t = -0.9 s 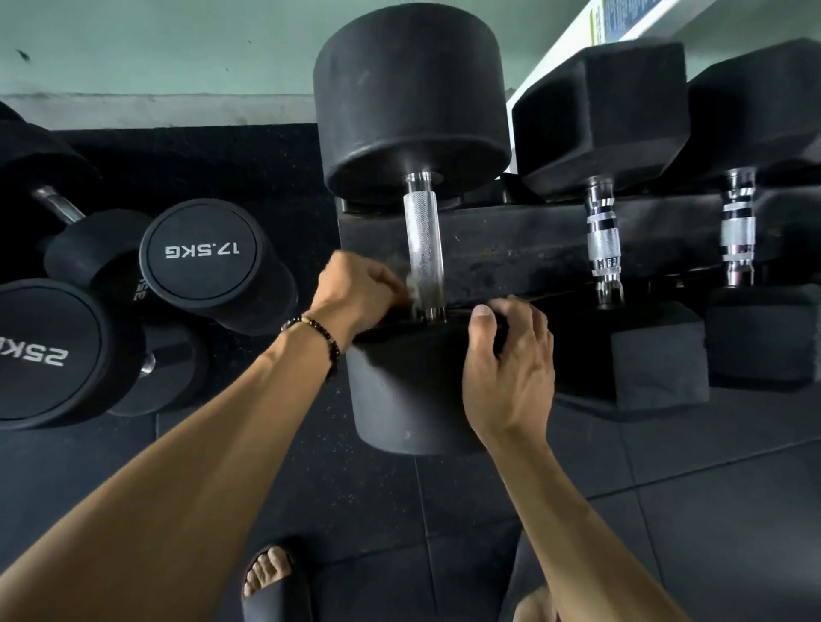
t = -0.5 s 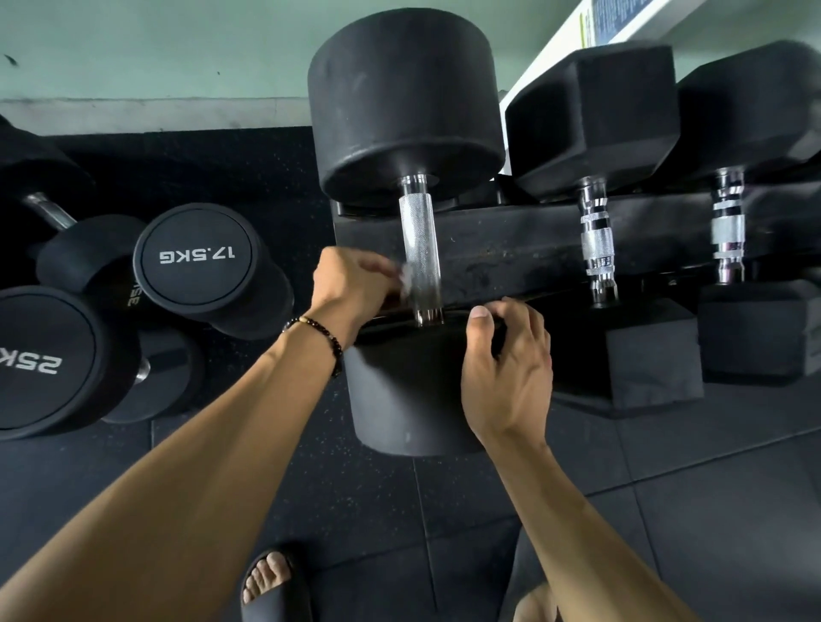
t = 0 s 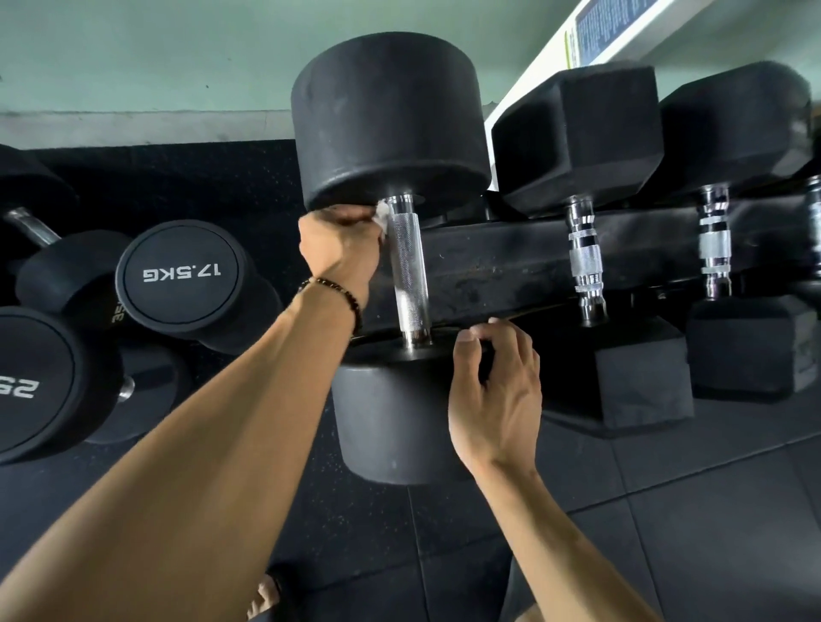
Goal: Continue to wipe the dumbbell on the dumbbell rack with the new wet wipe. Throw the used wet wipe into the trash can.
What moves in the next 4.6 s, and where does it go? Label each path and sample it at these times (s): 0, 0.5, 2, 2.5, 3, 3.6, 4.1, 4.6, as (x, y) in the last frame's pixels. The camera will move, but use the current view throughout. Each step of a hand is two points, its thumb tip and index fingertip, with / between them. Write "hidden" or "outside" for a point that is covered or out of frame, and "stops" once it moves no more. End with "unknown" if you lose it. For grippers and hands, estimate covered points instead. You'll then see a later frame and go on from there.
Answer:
small crumpled white wet wipe: (381, 215) (388, 278) (430, 306) (396, 332) (379, 331) (602, 401) outside outside
left hand: (383, 222)/(381, 213) (389, 298)/(399, 286) (386, 314)/(409, 305) (385, 338)/(401, 336) (358, 337)/(374, 328) (592, 398)/(607, 403) outside outside
right hand: (472, 336)/(465, 332) (471, 337)/(463, 334) (472, 335)/(466, 333) (471, 334)/(466, 336) (469, 332)/(464, 336) (586, 413)/(593, 385) outside outside

